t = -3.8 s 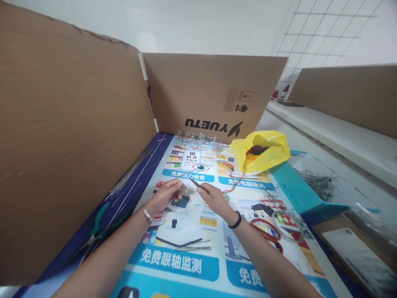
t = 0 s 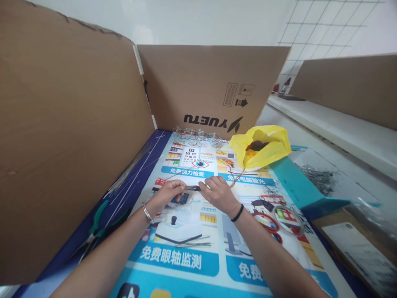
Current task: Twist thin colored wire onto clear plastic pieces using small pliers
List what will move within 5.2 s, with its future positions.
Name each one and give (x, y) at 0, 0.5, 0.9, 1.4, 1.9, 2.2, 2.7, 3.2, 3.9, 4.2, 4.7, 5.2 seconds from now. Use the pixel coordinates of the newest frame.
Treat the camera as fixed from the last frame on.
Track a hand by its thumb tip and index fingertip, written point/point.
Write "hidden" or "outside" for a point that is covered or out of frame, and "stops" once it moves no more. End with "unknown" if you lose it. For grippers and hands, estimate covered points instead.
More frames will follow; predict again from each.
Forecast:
small yellow-handled pliers: (197, 188) (197, 187) (197, 187) (198, 187) (201, 184) (197, 185) (197, 186) (196, 187) (196, 187) (196, 188) (202, 181) (200, 184)
thin looped wire piece: (186, 192) (186, 191) (186, 190) (186, 190) (183, 183) (184, 184) (186, 188) (186, 189) (186, 190) (185, 191) (180, 184) (184, 188)
left hand: (187, 187)/(186, 190) (186, 186)/(185, 190) (186, 186)/(184, 190) (186, 187)/(184, 191) (181, 180)/(181, 184) (182, 182)/(184, 185) (186, 187)/(187, 190) (186, 187)/(187, 190) (186, 187)/(186, 190) (186, 187)/(186, 190) (180, 181)/(180, 180) (184, 182)/(184, 184)

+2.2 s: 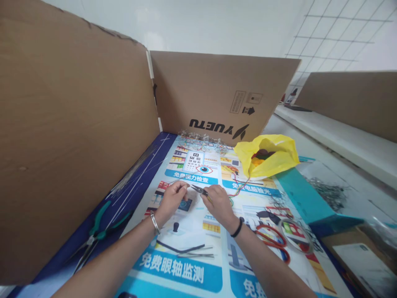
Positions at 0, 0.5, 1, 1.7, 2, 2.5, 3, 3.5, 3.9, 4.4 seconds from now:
right hand: (203, 195)/(203, 191) (202, 197)/(200, 192) (203, 197)/(203, 192) (203, 197)/(203, 193) (202, 198)/(203, 195) (206, 192)/(206, 188) (205, 194)/(205, 191) (206, 195)/(208, 195) (203, 195)/(207, 200) (201, 196)/(205, 198)

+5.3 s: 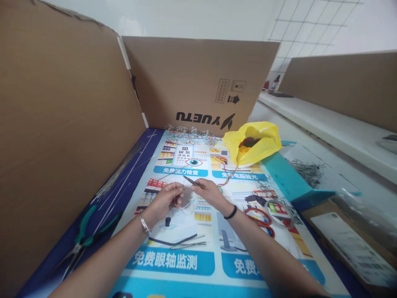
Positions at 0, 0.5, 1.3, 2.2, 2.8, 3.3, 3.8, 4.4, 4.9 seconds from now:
small yellow-handled pliers: (195, 184) (193, 186) (196, 182) (193, 187) (198, 184) (198, 188) (201, 188) stops
left hand: (185, 189)/(182, 191) (188, 195)/(189, 193) (176, 182)/(179, 182) (186, 189)/(187, 191) (186, 191)/(185, 196) (185, 192)/(183, 196) (184, 190)/(183, 193) (184, 188)/(183, 191) (185, 190)/(187, 188)
right hand: (192, 187)/(195, 191) (190, 190)/(193, 193) (191, 187)/(195, 189) (190, 193)/(189, 191) (195, 190)/(194, 188) (199, 194)/(197, 190) (204, 191)/(202, 190) stops

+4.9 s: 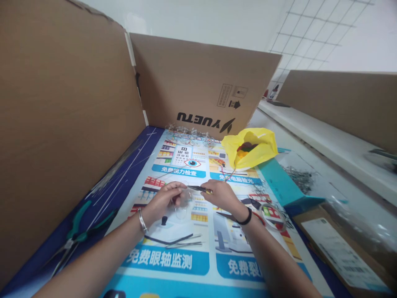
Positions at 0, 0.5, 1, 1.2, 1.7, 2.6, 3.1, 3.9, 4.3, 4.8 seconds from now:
left hand: (184, 189)/(186, 188) (183, 189)/(187, 189) (183, 188)/(188, 189) (185, 191)/(188, 190) (184, 189)/(187, 188) (181, 187)/(185, 191) (184, 192)/(183, 197) (183, 191)/(184, 191) stops

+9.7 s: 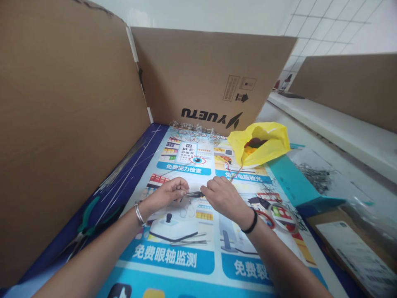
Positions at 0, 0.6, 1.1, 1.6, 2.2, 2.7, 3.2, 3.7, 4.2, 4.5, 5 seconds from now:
thin looped wire piece: (187, 198) (185, 205) (186, 196) (187, 192) stops
left hand: (188, 192)/(187, 191) (187, 197)/(188, 195) (188, 190)/(186, 189) (187, 187)/(187, 187) stops

